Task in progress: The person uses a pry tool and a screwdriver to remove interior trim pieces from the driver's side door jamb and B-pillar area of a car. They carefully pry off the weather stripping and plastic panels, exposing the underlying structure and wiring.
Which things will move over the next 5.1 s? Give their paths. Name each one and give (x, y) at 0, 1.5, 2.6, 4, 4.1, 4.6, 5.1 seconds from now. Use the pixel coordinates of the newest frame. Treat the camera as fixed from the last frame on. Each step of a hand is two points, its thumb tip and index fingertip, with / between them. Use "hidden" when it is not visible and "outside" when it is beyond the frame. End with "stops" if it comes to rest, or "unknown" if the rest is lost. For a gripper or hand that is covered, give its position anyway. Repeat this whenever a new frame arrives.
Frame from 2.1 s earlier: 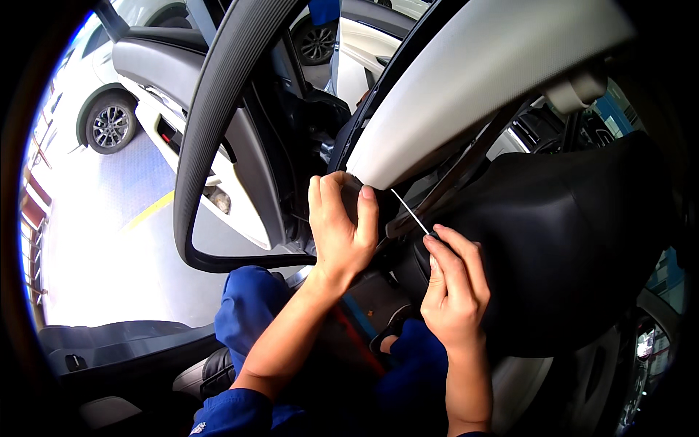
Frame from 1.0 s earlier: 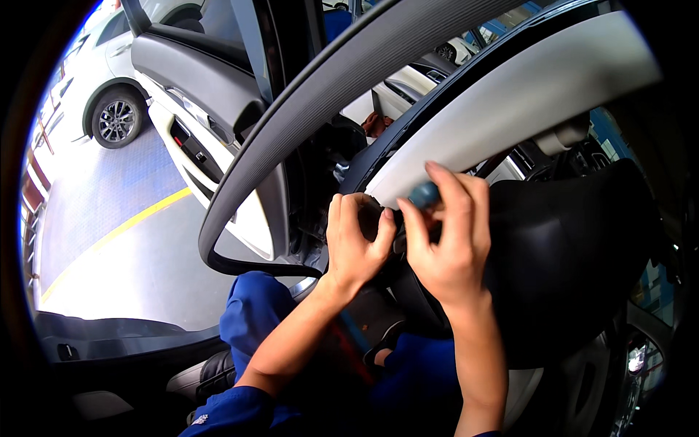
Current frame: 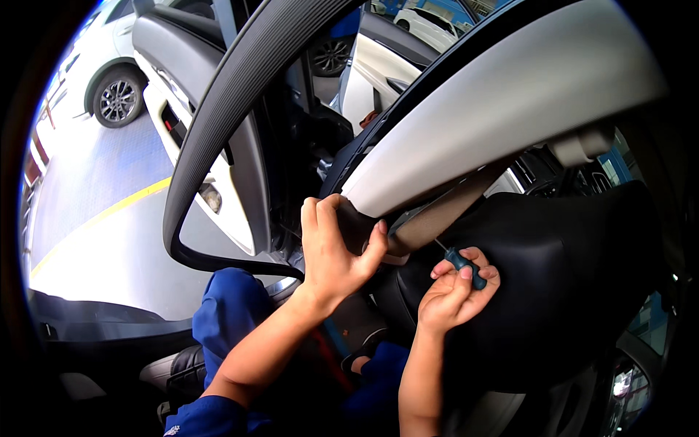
teal-handled flat screwdriver: (457, 260) (440, 266) (451, 208) (458, 253) (455, 254) (440, 263) (434, 272)
beige seat belt: (437, 216) (393, 195) (391, 201) (401, 196) (399, 197) (395, 199) (398, 194)
black plastic pillar trim panel: (356, 227) (380, 246) (381, 247) (388, 240) stops
left hand: (377, 226)/(343, 199) (348, 235)/(342, 201) (366, 227)/(341, 208) (364, 225)/(335, 214) stops
right hand: (465, 266)/(482, 264) (432, 276)/(453, 284) (426, 195)/(440, 193) (460, 252)/(476, 250) (457, 254)/(470, 249) (439, 261)/(445, 250) (427, 252)/(436, 247)

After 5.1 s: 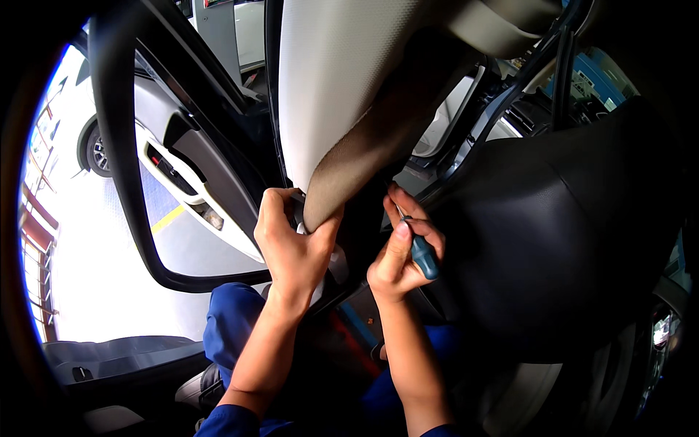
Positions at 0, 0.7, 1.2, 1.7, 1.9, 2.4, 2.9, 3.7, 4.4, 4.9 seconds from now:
teal-handled flat screwdriver: (417, 245) (438, 192) (433, 149) (431, 136) (442, 160) (506, 244) (463, 216) (465, 216) (483, 157) (474, 123)
beige seat belt: (349, 164) (357, 160) (358, 166) (362, 168) (363, 171) (348, 177) (308, 163) (332, 170) (346, 172) (355, 176)
black plastic pillar trim panel: (362, 224) (362, 221) (360, 222) (355, 220) (358, 215) (373, 207) (383, 208) (381, 214) (377, 219) (380, 221)
left hand: (334, 205)/(297, 200) (333, 206)/(294, 198) (338, 204)/(293, 197) (332, 202)/(293, 201) (331, 200)/(294, 202) (332, 205)/(298, 208) (333, 204)/(304, 205) (334, 212)/(304, 214) stops
right hand: (403, 223)/(414, 215) (404, 177)/(408, 173) (402, 147)/(416, 137) (401, 136)/(414, 129) (408, 155)/(422, 148) (499, 249)/(521, 241) (453, 215)/(475, 214) (450, 200)/(468, 201) (459, 150)/(464, 147) (456, 116)/(456, 125)

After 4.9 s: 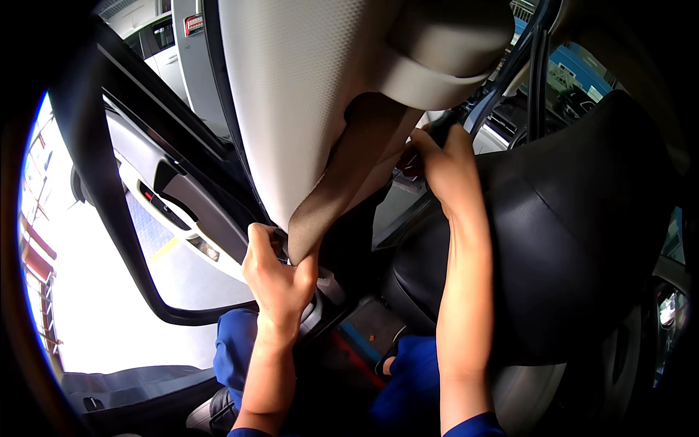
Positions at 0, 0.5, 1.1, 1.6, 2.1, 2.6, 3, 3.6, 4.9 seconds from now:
teal-handled flat screwdriver: (435, 133) (421, 169) (406, 169) (416, 180) hidden hidden hidden hidden hidden
blue-handled metal pry tool: hidden hidden hidden hidden hidden hidden outside hidden (204, 306)
beige seat belt: (329, 197) (337, 199) (289, 208) (306, 213) (276, 184) (254, 161) stops
black plastic pillar trim panel: (349, 238) (352, 242) (360, 243) (370, 244) (321, 257) (218, 256) (224, 212) (213, 240) (222, 225)
left hand: (308, 238)/(277, 242) (317, 238)/(283, 244) (312, 240)/(286, 247) (324, 245)/(293, 257) (300, 242)/(286, 227) (182, 218)/(189, 197) (194, 188)/(198, 163) (205, 258)/(202, 221) (195, 318)/(207, 307)
right hand: (416, 129)/(417, 138) (407, 167)/(403, 160) (394, 168)/(384, 169) (391, 187)/(396, 180) (400, 229)/(400, 234) outside outside outside (213, 221)/(239, 186)

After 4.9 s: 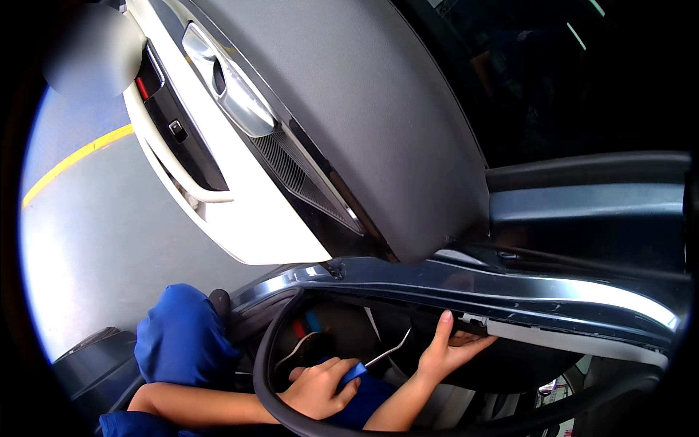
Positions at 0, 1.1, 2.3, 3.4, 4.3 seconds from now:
blue-handled metal pry tool: (363, 367) (352, 340) hidden hidden (381, 319)
left hand: (358, 383)/(357, 364) (340, 354)/(345, 337) (356, 325)/(360, 308) (365, 326)/(364, 311) (376, 330)/(365, 320)
right hand: (450, 314)/(502, 315) (455, 329)/(498, 320) (463, 325)/(491, 315) (460, 334)/(483, 319) (463, 329)/(497, 322)

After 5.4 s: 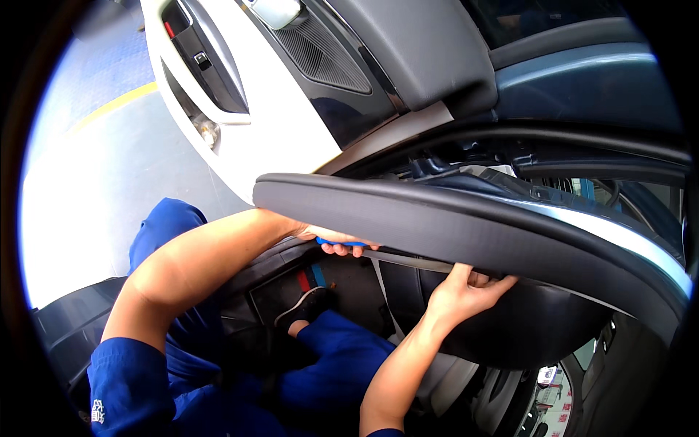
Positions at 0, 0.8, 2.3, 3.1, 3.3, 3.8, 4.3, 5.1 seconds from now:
blue-handled metal pry tool: (356, 244) hidden hidden hidden hidden (369, 254) (391, 254) (399, 234)
left hand: (371, 243)/(372, 231) (375, 242)/(380, 224) (358, 267)/(374, 251) (364, 261)/(384, 236) (372, 258)/(368, 237) (378, 255)/(384, 258) (390, 250)/(394, 239) (400, 242)/(410, 222)
right hand: (471, 249)/(510, 247) (474, 250)/(508, 247) (469, 265)/(489, 249) (468, 260)/(489, 248) (469, 260)/(473, 251) (478, 251)/(519, 251) (474, 247)/(517, 252) (475, 262)/(518, 259)

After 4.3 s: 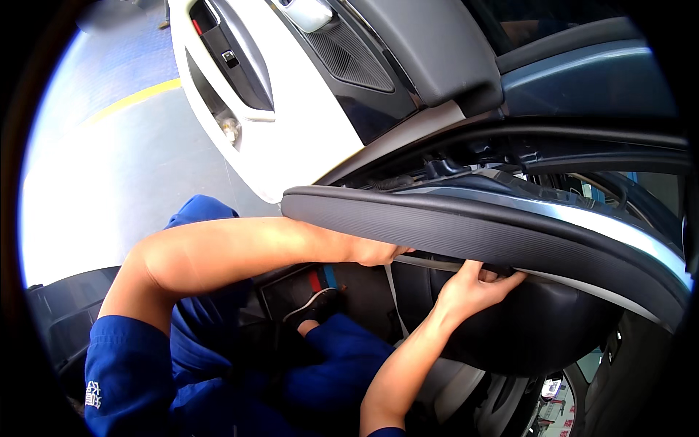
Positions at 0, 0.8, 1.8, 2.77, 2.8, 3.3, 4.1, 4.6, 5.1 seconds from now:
blue-handled metal pry tool: (404, 251) (414, 231) hidden (203, 243) (201, 233) (121, 143) (73, 171) hidden hidden
black plastic pillar trim panel: (494, 270) (495, 271) (479, 287) (497, 270) (497, 273) hidden hidden hidden hidden
left hand: (404, 247)/(408, 237) (414, 238)/(424, 220) (360, 276)/(367, 250) (211, 266)/(208, 267) (210, 254)/(207, 257) (125, 142)/(125, 152) (72, 170)/(74, 183) unknown
right hand: (485, 245)/(525, 252) (485, 260)/(526, 259) (480, 259)/(516, 258) (484, 253)/(522, 267) (483, 255)/(521, 269) (276, 200)/(284, 205) (141, 74)/(145, 83) unknown

